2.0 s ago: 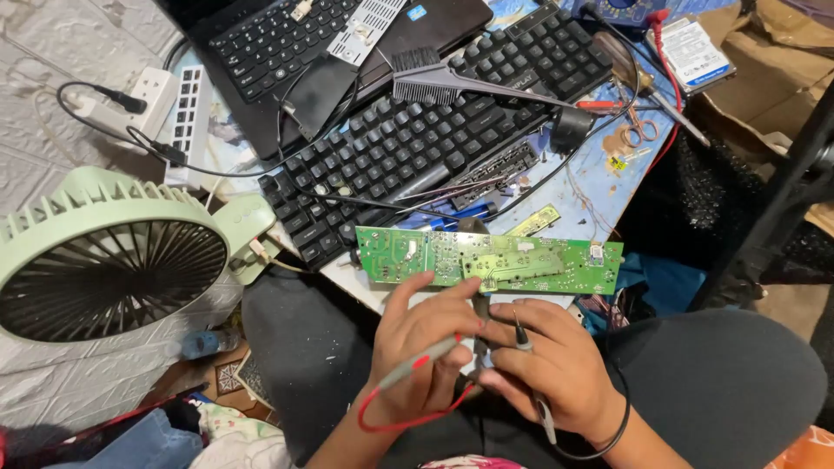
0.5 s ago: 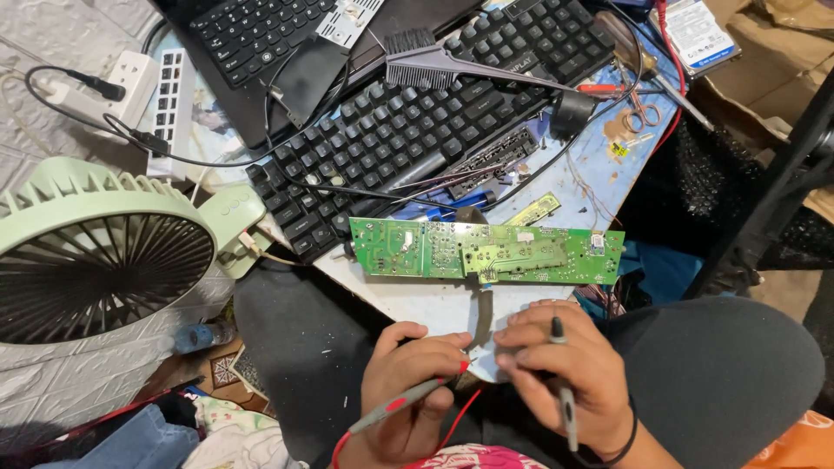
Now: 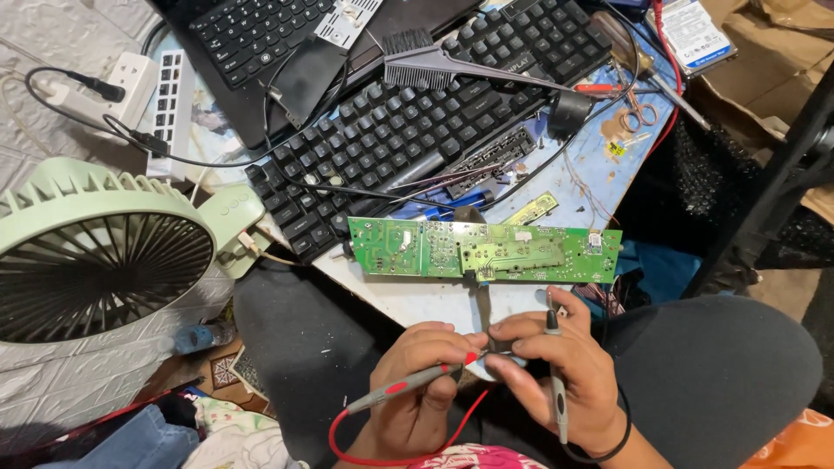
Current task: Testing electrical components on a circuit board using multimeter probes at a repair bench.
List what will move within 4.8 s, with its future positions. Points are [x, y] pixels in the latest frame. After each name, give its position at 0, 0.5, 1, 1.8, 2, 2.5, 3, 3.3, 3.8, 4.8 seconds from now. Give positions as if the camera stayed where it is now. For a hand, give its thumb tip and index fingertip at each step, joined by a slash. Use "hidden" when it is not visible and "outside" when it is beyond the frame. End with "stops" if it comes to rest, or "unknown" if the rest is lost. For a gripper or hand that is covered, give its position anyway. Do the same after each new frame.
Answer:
grey multimeter probe with red lead: [409, 382] [441, 398] [460, 386] [466, 372] [465, 390] [468, 413] [480, 390] [474, 404] [468, 412] [460, 415]
grey multimeter probe with black lead: [558, 378] [564, 376] [587, 369] [584, 375] [591, 370] [590, 365] stops
dark flat ribbon cable: [483, 310] [481, 303] [485, 298] [493, 299] [495, 302] [497, 304] [501, 304] stops
left hand: [444, 381]/[469, 354] [477, 392]/[495, 366] [498, 382]/[508, 359] [501, 371]/[508, 350] [508, 390]/[509, 368] [506, 375]/[505, 379] [519, 390]/[511, 374] stops
right hand: [495, 364]/[516, 354] [512, 357]/[524, 343] [527, 341]/[535, 333] [542, 343]/[540, 356] [549, 338]/[535, 343] [546, 338]/[535, 339] [549, 341]/[540, 344] [548, 340]/[537, 342] [549, 341]/[538, 344] [539, 343]/[537, 343]

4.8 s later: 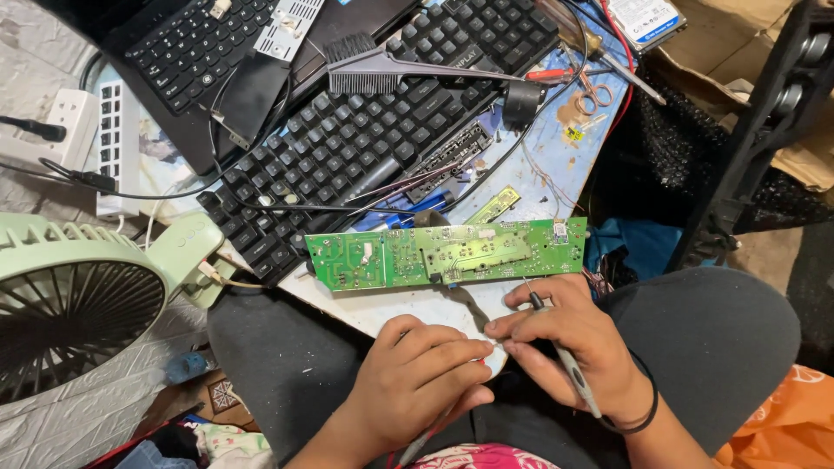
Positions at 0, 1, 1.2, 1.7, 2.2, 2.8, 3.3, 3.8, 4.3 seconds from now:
grey multimeter probe with black lead: [567, 358] [567, 351] [567, 350] [567, 348] [567, 348] [568, 348] [627, 363] [541, 340] [527, 337]
left hand: [492, 393]/[482, 374] [501, 421]/[480, 362] [501, 427]/[481, 362] [505, 423]/[483, 364] [507, 420]/[484, 363] [504, 419]/[484, 366] [506, 424]/[479, 365] [497, 427]/[478, 367] [493, 430]/[476, 371]
right hand: [510, 343]/[507, 343] [503, 342]/[499, 329] [503, 344]/[499, 327] [504, 342]/[498, 326] [503, 342]/[499, 325] [503, 342]/[500, 325] [593, 323]/[555, 286] [485, 311]/[487, 297] [478, 314]/[482, 306]

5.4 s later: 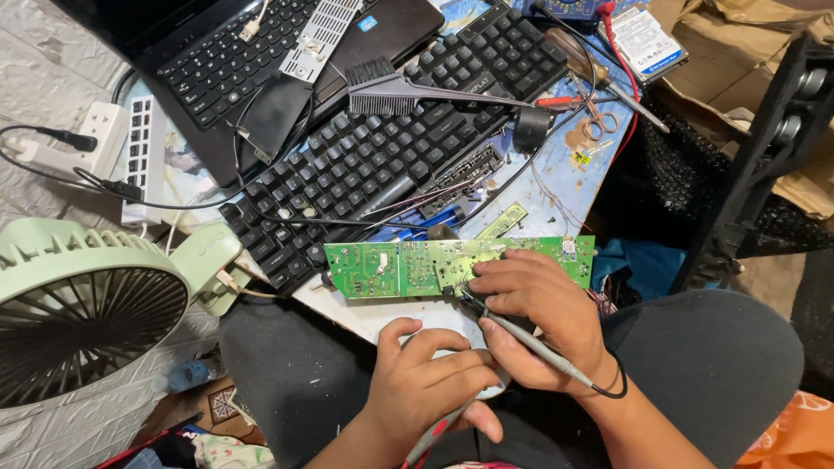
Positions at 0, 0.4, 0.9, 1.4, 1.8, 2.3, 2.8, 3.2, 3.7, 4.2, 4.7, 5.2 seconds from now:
grey multimeter probe with black lead: [534, 344] [536, 347] [537, 346] [537, 346] [537, 346] [576, 367] [596, 394] [593, 395] [596, 390] [596, 390] [602, 379] [545, 343]
left hand: [506, 438]/[490, 379] [507, 441]/[489, 378] [506, 440]/[492, 379] [507, 438]/[489, 380] [509, 439]/[489, 379] [508, 437]/[491, 378] [510, 431]/[490, 375] [519, 427]/[494, 373] [517, 430]/[493, 372] [521, 423]/[494, 370] [520, 426]/[492, 370] [511, 433]/[489, 375]
right hand: [488, 321]/[491, 314] [491, 319]/[492, 312] [493, 320]/[494, 313] [493, 320]/[493, 313] [493, 320]/[496, 313] [520, 340]/[526, 328] [548, 373]/[541, 374] [546, 374]/[541, 376] [546, 372]/[540, 378] [546, 369]/[538, 375] [549, 352]/[552, 338] [496, 316]/[501, 308]

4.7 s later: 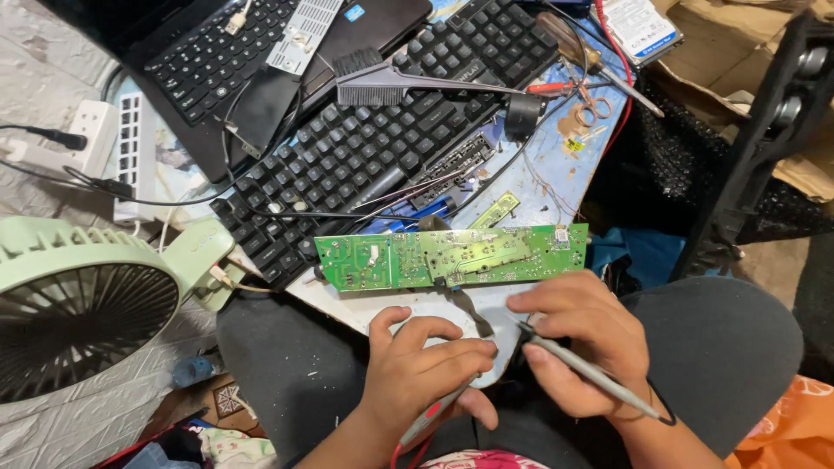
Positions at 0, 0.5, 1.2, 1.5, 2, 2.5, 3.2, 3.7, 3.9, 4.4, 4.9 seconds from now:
grey multimeter probe with black lead: [589, 373] [532, 337] stops
right hand: [536, 346]/[540, 332] [483, 310]/[489, 303] stops

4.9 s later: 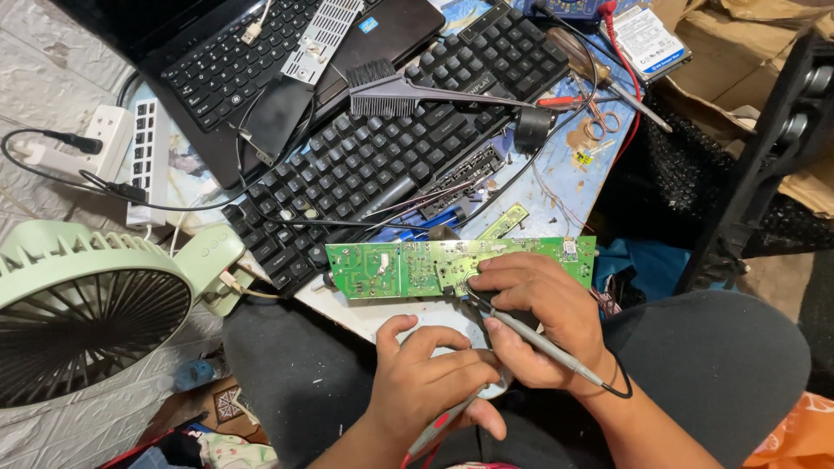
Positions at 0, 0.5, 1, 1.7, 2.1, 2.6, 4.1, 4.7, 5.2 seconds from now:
grey multimeter probe with red lead: [442, 419] [443, 420] [443, 418] [443, 415] [443, 416] [444, 414] [445, 408] [451, 394] [457, 354]
grey multimeter probe with black lead: [543, 344] [538, 344] [545, 340] [546, 340] [543, 339] [544, 340] [606, 406] [599, 401] [599, 390]
left hand: [510, 433]/[489, 378] [511, 434]/[489, 379] [513, 434]/[491, 377] [517, 423]/[490, 377] [516, 422]/[489, 377] [514, 426]/[490, 377] [518, 410]/[492, 372] [506, 377]/[501, 367] [510, 363]/[499, 355]
right hand: [491, 317]/[499, 312] [488, 318]/[493, 310] [492, 312]/[495, 305] [491, 313]/[494, 305] [490, 313]/[493, 303] [493, 314]/[493, 307] [555, 383]/[549, 386] [551, 379]/[554, 389] [556, 373]/[553, 377]

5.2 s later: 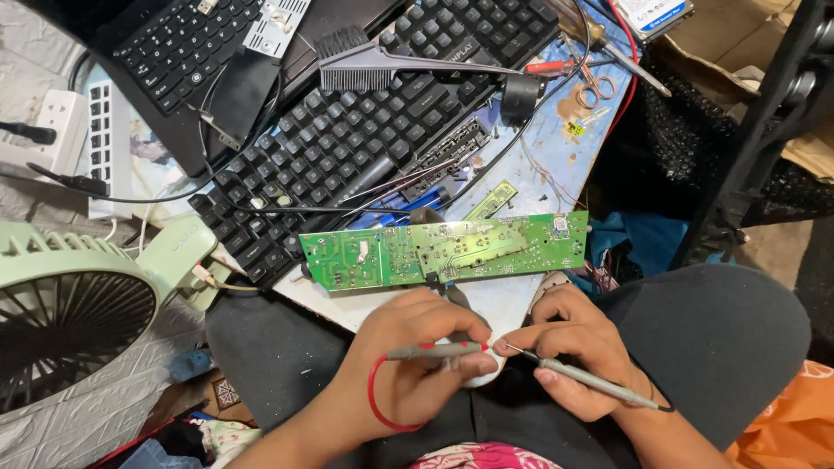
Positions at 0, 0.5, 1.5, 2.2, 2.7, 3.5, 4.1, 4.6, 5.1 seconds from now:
grey multimeter probe with red lead: [438, 350] [446, 338] [459, 332] [462, 334] stops
grey multimeter probe with black lead: [590, 380] [590, 371] [590, 374] [591, 374] [592, 375] [604, 339] [548, 309] stops
right hand: [545, 364]/[542, 367] [546, 359]/[543, 362] [544, 362]/[543, 360] [543, 362]/[544, 359] [544, 362]/[543, 359] [534, 321]/[540, 304] [489, 298]/[489, 294] stops

